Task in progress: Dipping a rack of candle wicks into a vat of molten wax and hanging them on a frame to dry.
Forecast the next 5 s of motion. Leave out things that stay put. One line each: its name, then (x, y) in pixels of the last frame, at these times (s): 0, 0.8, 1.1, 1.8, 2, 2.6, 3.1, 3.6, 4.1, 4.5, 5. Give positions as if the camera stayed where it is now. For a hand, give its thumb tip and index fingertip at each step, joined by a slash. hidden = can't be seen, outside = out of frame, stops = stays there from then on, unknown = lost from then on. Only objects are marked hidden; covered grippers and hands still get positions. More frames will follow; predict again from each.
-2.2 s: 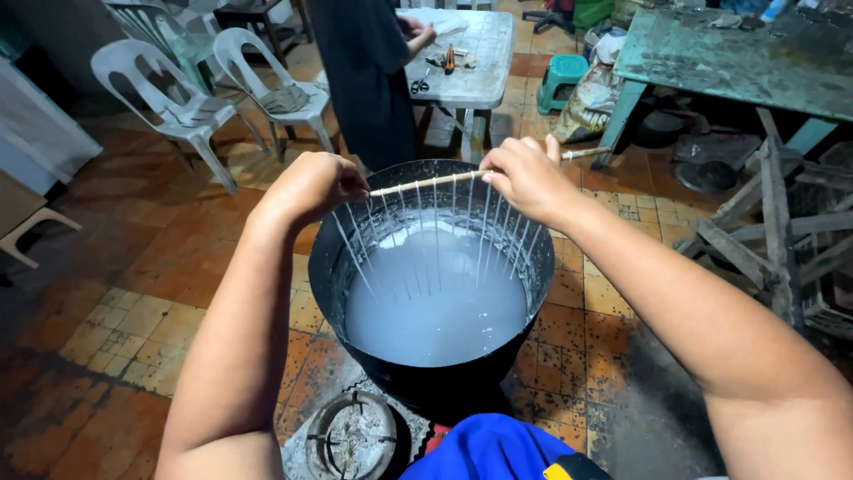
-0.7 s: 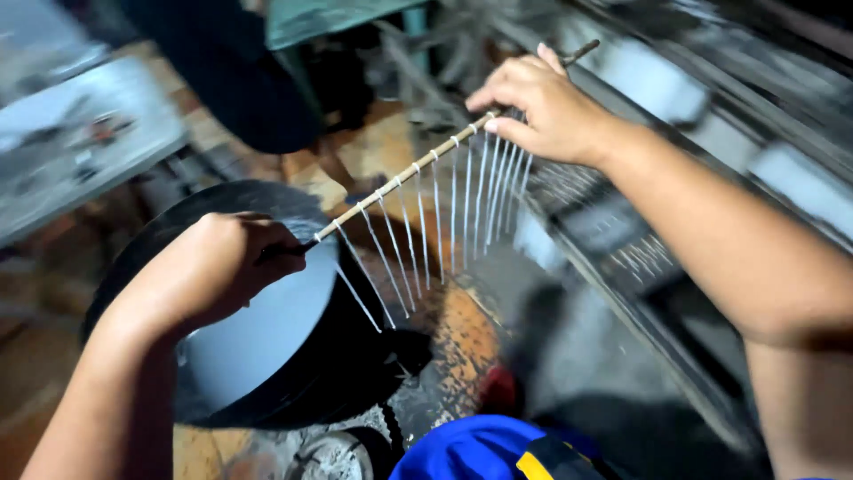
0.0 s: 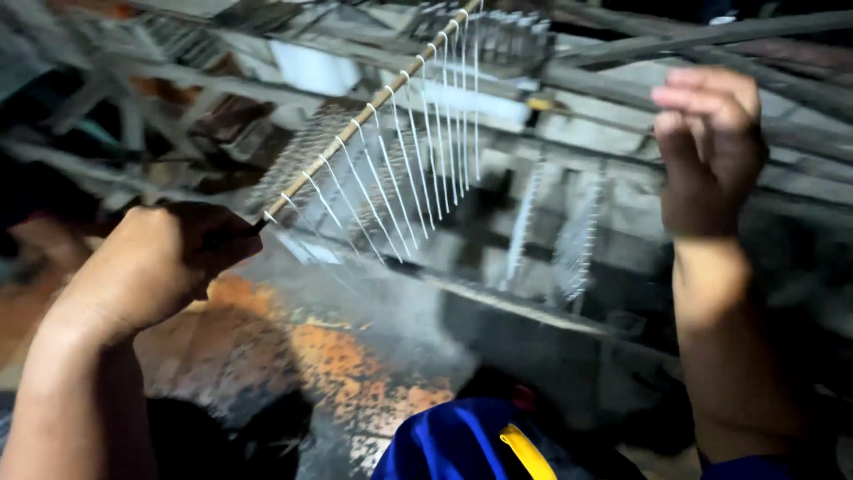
wooden rod with hanging wicks: (363, 117) (586, 98) (640, 104) (585, 189) (566, 212) (568, 218) (567, 224) stops
left hand: (254, 249)/(243, 254) (530, 176)/(519, 177) (566, 212)/(554, 204) (546, 279)/(537, 277) (541, 289)/(533, 288) (545, 294)/(537, 293) (545, 297)/(538, 297) (547, 297)/(541, 299) (549, 299)/(541, 301) (497, 275)/(493, 275) (508, 286)/(499, 282)
right hand: (671, 118)/(662, 101) (767, 224)/(759, 218) (758, 241)/(753, 231) (657, 288)/(651, 279) (651, 303)/(645, 295) (655, 310)/(648, 304) (655, 311)/(650, 304) (659, 310)/(654, 303) (657, 307)/(652, 301) (652, 308)/(644, 301) (643, 312)/(636, 305)

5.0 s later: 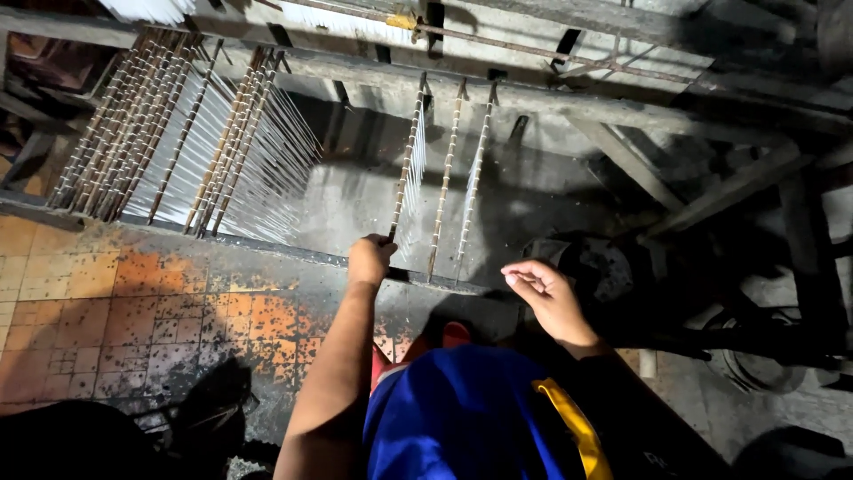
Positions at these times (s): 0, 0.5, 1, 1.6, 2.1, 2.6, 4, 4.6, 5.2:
left hand: (395, 246)/(388, 241) (399, 248)/(393, 243) (399, 245)/(394, 241) (401, 246)/(394, 242) (403, 246)/(395, 243) (361, 235)/(361, 237) (245, 293)/(249, 298) (202, 258)/(205, 264) (239, 227)/(231, 225)
right hand: (508, 277)/(504, 268) (505, 276)/(502, 269) (506, 276)/(502, 269) (504, 278)/(501, 271) (503, 278)/(500, 272) (504, 277)/(500, 271) (405, 280)/(405, 247) (334, 281)/(334, 266) (310, 279)/(309, 266)

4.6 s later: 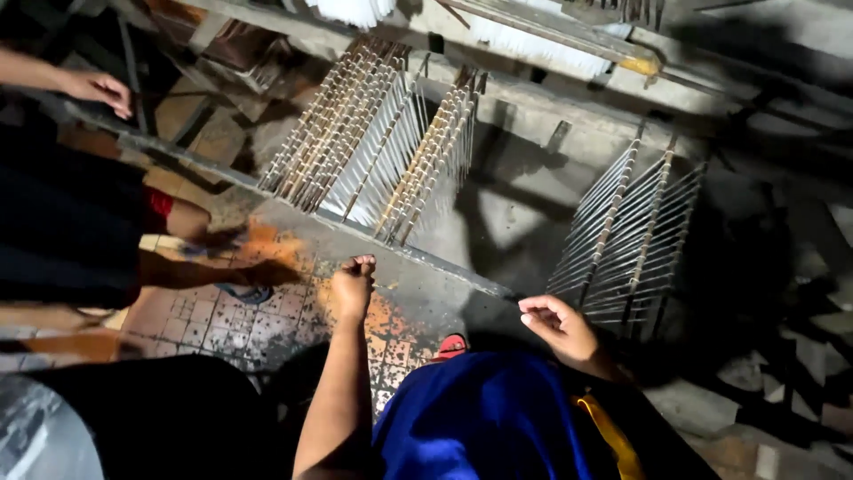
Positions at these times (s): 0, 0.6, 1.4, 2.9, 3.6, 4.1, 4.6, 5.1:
wooden rod with hanging wicks: hidden (431, 150) (435, 148) (449, 116) (340, 210) outside outside outside
left hand: (373, 259)/(373, 264) (415, 236)/(405, 232) (418, 236)/(410, 236) (380, 199)/(377, 207) (152, 404)/(129, 405) outside outside outside
right hand: (523, 318)/(522, 302) (509, 314)/(507, 299) (508, 316)/(507, 301) (559, 286)/(558, 272) (693, 113)/(680, 80) (399, 246)/(377, 249) (158, 354)/(167, 352) (59, 424)/(68, 428)

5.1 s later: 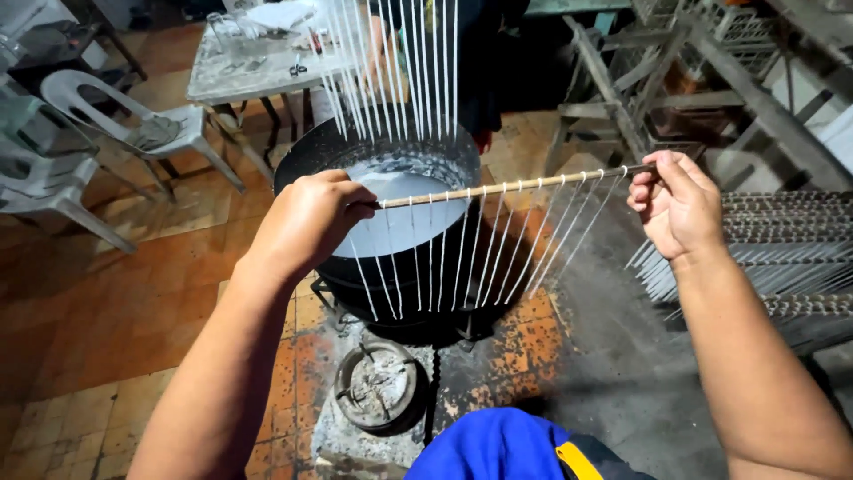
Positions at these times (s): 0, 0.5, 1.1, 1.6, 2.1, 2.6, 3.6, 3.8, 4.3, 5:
wooden rod with hanging wicks: (480, 191) (478, 189) (496, 147) (494, 62) (426, 35) (402, 161) (385, 90) (387, 92) (389, 97) (403, 186)
left hand: (370, 209)/(374, 204) (390, 206)/(380, 207) (418, 170)/(415, 153) (423, 90)/(418, 95) (361, 69)/(356, 59) (355, 182)/(352, 181) (317, 110)/(316, 106) (320, 112)/(318, 109) (325, 116)/(323, 116) (356, 204)/(355, 202)
right hand: (660, 157)/(651, 163) (648, 150)/(638, 157) (625, 101)/(618, 108) (660, 31)/(633, 34) (583, 130)/(574, 130) (483, 192)/(480, 190) (464, 229)/(460, 226) stops

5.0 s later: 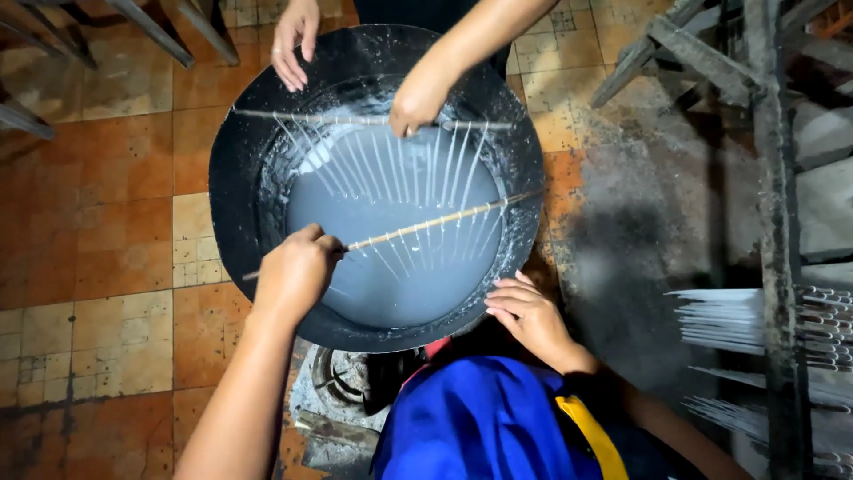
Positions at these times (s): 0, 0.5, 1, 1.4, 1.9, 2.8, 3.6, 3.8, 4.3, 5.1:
wooden rod with hanging wicks: (411, 229) (405, 195) (402, 196) (402, 197) (400, 196) (399, 138) hidden hidden hidden (383, 35)
left hand: (335, 258)/(334, 254) (361, 212)/(358, 211) (362, 210)/(365, 213) (365, 211)/(366, 214) (364, 212)/(366, 214) (264, 159)/(277, 161) outside unknown
right hand: (488, 308)/(486, 305) (489, 317)/(487, 311) (492, 319)/(491, 307) (499, 317)/(494, 310) (499, 323)/(492, 312) (573, 229)/(581, 229) unknown

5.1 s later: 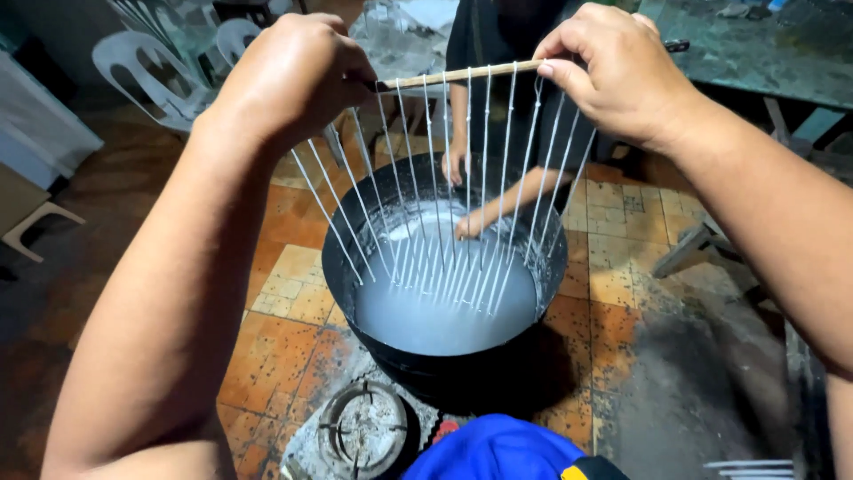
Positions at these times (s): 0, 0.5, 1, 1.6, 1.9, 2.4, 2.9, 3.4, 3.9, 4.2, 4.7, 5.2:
wooden rod with hanging wicks: (453, 76) (461, 188) (449, 270) (454, 283) (455, 285) (458, 280) (447, 238) (461, 149) (466, 120) (466, 121) (462, 125) (461, 133)
left hand: (369, 98)/(371, 84) (390, 186)/(380, 192) (412, 273)/(410, 270) (425, 285)/(424, 284) (430, 288)/(427, 288) (432, 282)/(430, 284) (416, 237)/(415, 236) (383, 146)/(384, 150) (375, 132)/(377, 133) (372, 131)/(375, 132) (375, 136)/(368, 135) (379, 146)/(372, 141)
right hand: (543, 65)/(541, 60) (550, 179)/(565, 133) (534, 301)/(531, 296) (493, 323)/(498, 319) (492, 325)/(502, 322) (494, 325)/(500, 319) (488, 303)/(489, 303) (495, 343)/(494, 343) stops

